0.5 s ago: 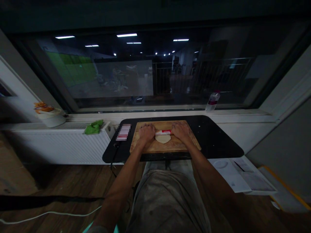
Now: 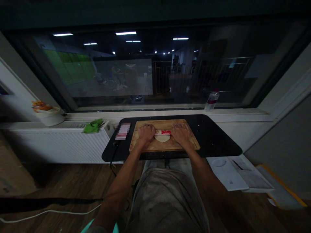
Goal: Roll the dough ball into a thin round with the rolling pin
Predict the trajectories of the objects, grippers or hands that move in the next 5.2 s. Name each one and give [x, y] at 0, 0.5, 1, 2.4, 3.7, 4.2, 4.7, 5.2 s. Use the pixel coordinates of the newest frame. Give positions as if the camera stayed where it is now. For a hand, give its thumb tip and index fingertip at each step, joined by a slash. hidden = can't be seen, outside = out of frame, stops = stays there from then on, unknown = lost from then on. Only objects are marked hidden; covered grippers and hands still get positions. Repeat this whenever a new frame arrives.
right hand: [173, 126]/[173, 126] [173, 128]/[174, 129] [172, 133]/[173, 130] [173, 124]/[172, 124] [174, 126]/[173, 127] [174, 128]/[174, 129] [175, 130]/[175, 131] [175, 134]/[175, 131]

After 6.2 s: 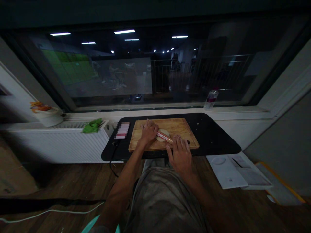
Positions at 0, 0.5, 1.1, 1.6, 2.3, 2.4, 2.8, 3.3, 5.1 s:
left hand: [156, 128]/[158, 127] [155, 129]/[157, 125] [154, 129]/[154, 130] [161, 139]/[156, 131] [155, 127]/[154, 127] [153, 126]/[154, 124] [151, 122]/[151, 122] [153, 128]/[152, 126] unknown
right hand: [168, 146]/[171, 134] [166, 149]/[167, 137] [172, 126]/[173, 125] [164, 132]/[161, 129] [165, 129]/[164, 130] [167, 127]/[166, 128] [168, 122]/[169, 123] [169, 126]/[169, 127] [172, 126]/[172, 128]

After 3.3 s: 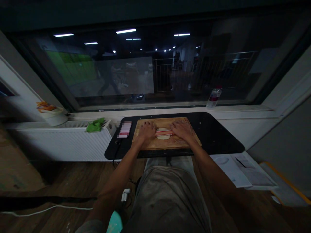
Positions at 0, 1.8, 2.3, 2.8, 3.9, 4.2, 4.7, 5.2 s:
right hand: [171, 125]/[171, 126] [174, 125]/[174, 127] [173, 124]/[173, 125] [175, 129]/[175, 131] [176, 133]/[175, 132] [176, 133]/[176, 133] [175, 127]/[175, 128] [173, 123]/[174, 124]

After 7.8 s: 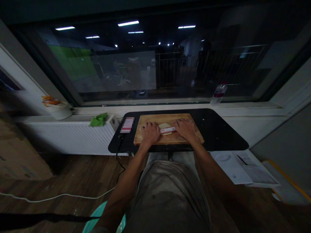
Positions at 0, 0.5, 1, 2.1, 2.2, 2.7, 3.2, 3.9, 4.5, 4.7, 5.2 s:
left hand: [156, 126]/[155, 126] [157, 128]/[155, 124] [158, 129]/[157, 124] [158, 125]/[154, 121] [158, 124]/[154, 121] [158, 122]/[155, 119] [158, 122]/[155, 120] stops
right hand: [175, 121]/[176, 122] [176, 122]/[176, 123] [178, 123]/[178, 125] [166, 114]/[165, 115] [166, 114]/[165, 115] [170, 117]/[167, 116] [173, 119]/[171, 116] [175, 120]/[174, 119] [176, 122]/[176, 122] [177, 123]/[177, 122] [177, 126]/[177, 123]

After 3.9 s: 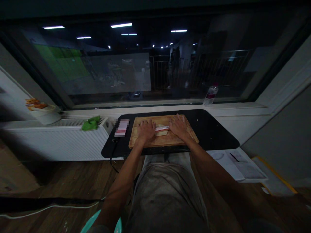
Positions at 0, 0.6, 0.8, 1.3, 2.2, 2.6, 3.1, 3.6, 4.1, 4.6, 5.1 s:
wooden rolling pin with red and white label: [162, 128] [163, 130] [163, 130] [163, 132] [171, 116] [165, 116] [166, 115] [164, 117] [161, 125] stops
left hand: [154, 123]/[151, 122] [154, 124]/[151, 123] [154, 124]/[151, 123] [154, 124]/[152, 123] [159, 122]/[158, 122] [163, 129]/[159, 127] [156, 125]/[151, 124] [159, 125]/[154, 125] [146, 119]/[147, 121] [152, 122]/[153, 119] [154, 126]/[156, 119]
right hand: [170, 121]/[169, 120] [171, 123]/[171, 123] [172, 124]/[172, 123] [173, 127]/[172, 125] [181, 122]/[181, 121] [176, 122]/[175, 121] [176, 122]/[175, 121] [175, 123]/[175, 122] [171, 127]/[171, 126] [172, 123]/[172, 125] [171, 122]/[170, 118]

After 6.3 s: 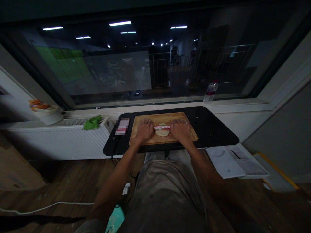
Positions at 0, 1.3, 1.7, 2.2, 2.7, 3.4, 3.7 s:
right hand: [172, 122]/[174, 123] [172, 119]/[172, 118] [173, 121]/[174, 123] [173, 124]/[174, 123] [173, 128]/[175, 123] [174, 132]/[175, 125] [174, 131]/[175, 126]

